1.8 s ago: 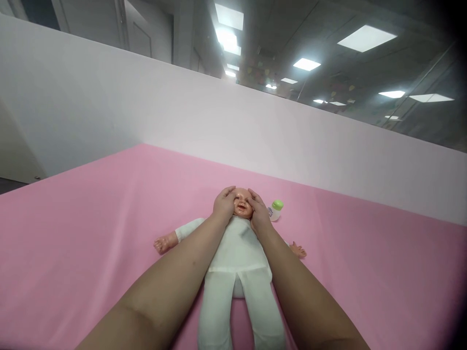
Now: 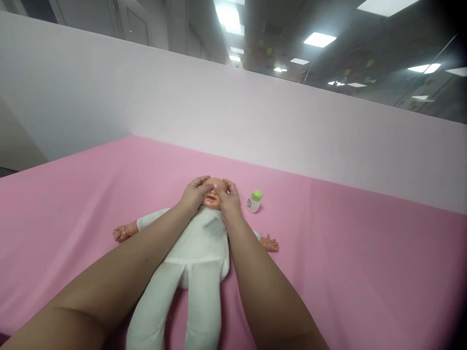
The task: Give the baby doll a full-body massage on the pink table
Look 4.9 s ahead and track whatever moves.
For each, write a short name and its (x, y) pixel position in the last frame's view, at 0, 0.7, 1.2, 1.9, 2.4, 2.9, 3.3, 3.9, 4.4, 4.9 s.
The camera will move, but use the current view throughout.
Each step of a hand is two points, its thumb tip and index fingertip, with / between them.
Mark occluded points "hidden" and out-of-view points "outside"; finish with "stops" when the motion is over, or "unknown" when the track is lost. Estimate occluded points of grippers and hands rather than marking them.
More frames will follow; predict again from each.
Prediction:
baby doll in white outfit: (200, 251) (201, 248) (204, 246) (205, 245) (204, 246) (202, 244) (203, 240) stops
left hand: (214, 185)/(210, 177) (210, 182)/(210, 177) (210, 182)/(210, 176) (214, 185)/(210, 177) (209, 182)/(210, 177) (207, 201)/(205, 177) (209, 196)/(206, 179) (204, 189)/(202, 179) (207, 194)/(206, 185) (199, 189)/(203, 182)
right hand: (216, 186)/(223, 180) (218, 187)/(223, 179) (222, 183)/(223, 179) (216, 186)/(224, 180) (221, 186)/(222, 178) (208, 204)/(228, 177) (211, 198)/(226, 179) (215, 191)/(217, 183) (208, 197)/(217, 183) (216, 192)/(218, 183)

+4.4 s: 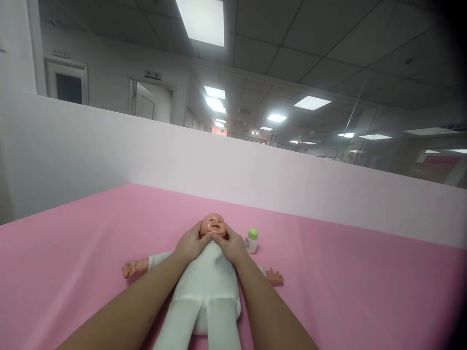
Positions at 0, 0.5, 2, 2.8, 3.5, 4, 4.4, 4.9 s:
left hand: (213, 232)/(210, 224) (206, 228)/(207, 222) (201, 227)/(201, 222) (211, 234)/(209, 223) (216, 234)/(212, 228) (218, 235)/(212, 230) (210, 224)/(213, 226) (220, 236)/(213, 231)
right hand: (214, 235)/(220, 222) (221, 230)/(221, 222) (225, 230)/(221, 226) (216, 237)/(219, 227) (221, 236)/(224, 232) (222, 237)/(227, 237) (232, 230)/(228, 241) (221, 238)/(228, 238)

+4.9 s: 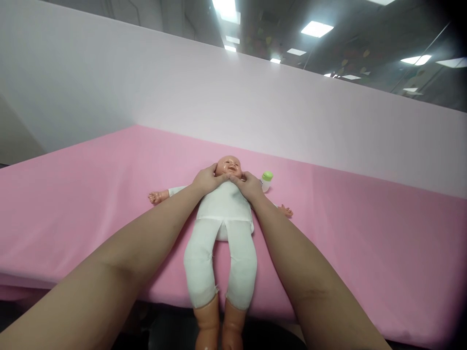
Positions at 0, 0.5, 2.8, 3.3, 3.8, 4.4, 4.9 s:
left hand: (230, 174)/(222, 171) (219, 165)/(222, 167) unknown
right hand: (230, 177)/(237, 177) (240, 171)/(235, 177) unknown

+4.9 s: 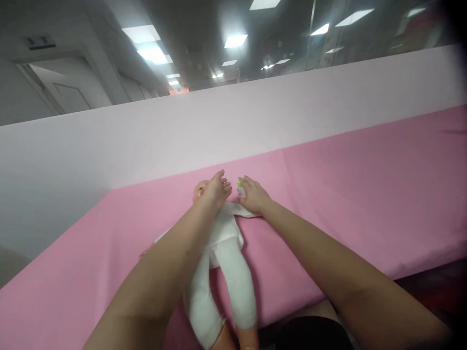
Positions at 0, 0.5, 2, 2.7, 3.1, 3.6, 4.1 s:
left hand: (224, 169)/(225, 176) (230, 170)/(235, 174) (184, 202)/(208, 198) (178, 205)/(203, 199) (183, 205)/(208, 200) (176, 205)/(199, 198) (172, 204)/(193, 198)
right hand: (240, 197)/(241, 178) (240, 194)/(239, 177) (195, 254)/(195, 216) (201, 262)/(193, 226) (199, 274)/(190, 226) (200, 275)/(190, 233) (201, 275)/(189, 232)

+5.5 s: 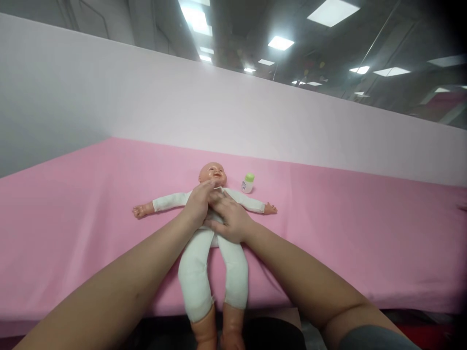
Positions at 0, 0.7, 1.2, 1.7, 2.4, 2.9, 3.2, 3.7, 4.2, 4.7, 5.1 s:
left hand: (215, 181)/(220, 182) (203, 195)/(206, 190) (221, 229)/(232, 221) (214, 204)/(216, 191) (202, 195)/(208, 193) (215, 204)/(216, 188) (228, 217)/(229, 197) (213, 200)/(214, 188) (210, 194)/(214, 193) (224, 231)/(235, 219) (217, 205)/(216, 192)
right hand: (205, 224)/(200, 197) (208, 229)/(200, 214) (227, 197)/(225, 192) (228, 198)/(225, 201) (213, 217)/(210, 198) (227, 199)/(222, 190) (231, 196)/(225, 191) (218, 216)/(210, 214) (215, 209)/(213, 194) (228, 197)/(229, 197) (229, 198)/(230, 201)

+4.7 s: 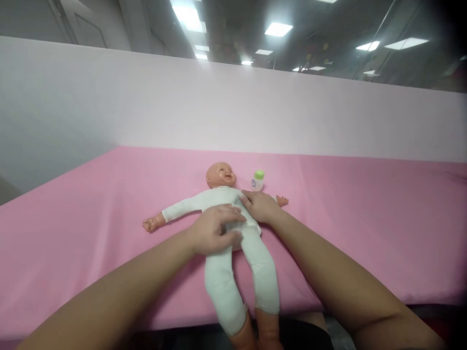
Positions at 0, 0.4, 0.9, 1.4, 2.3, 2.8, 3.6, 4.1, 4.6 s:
left hand: (241, 235)/(250, 221) (230, 206)/(227, 192) (213, 195)/(218, 190) (211, 198)/(218, 190) (218, 199)/(221, 190) (180, 205)/(189, 194) (173, 187)/(165, 179) (172, 188)/(170, 188) (171, 188)/(170, 187)
right hand: (240, 197)/(240, 197) (241, 199)/(242, 201) (223, 240)/(212, 230) (238, 199)/(237, 194) (239, 199)/(238, 199) (253, 205)/(254, 202) (270, 185)/(270, 188) (270, 190)/(268, 189) (271, 189)/(267, 189)

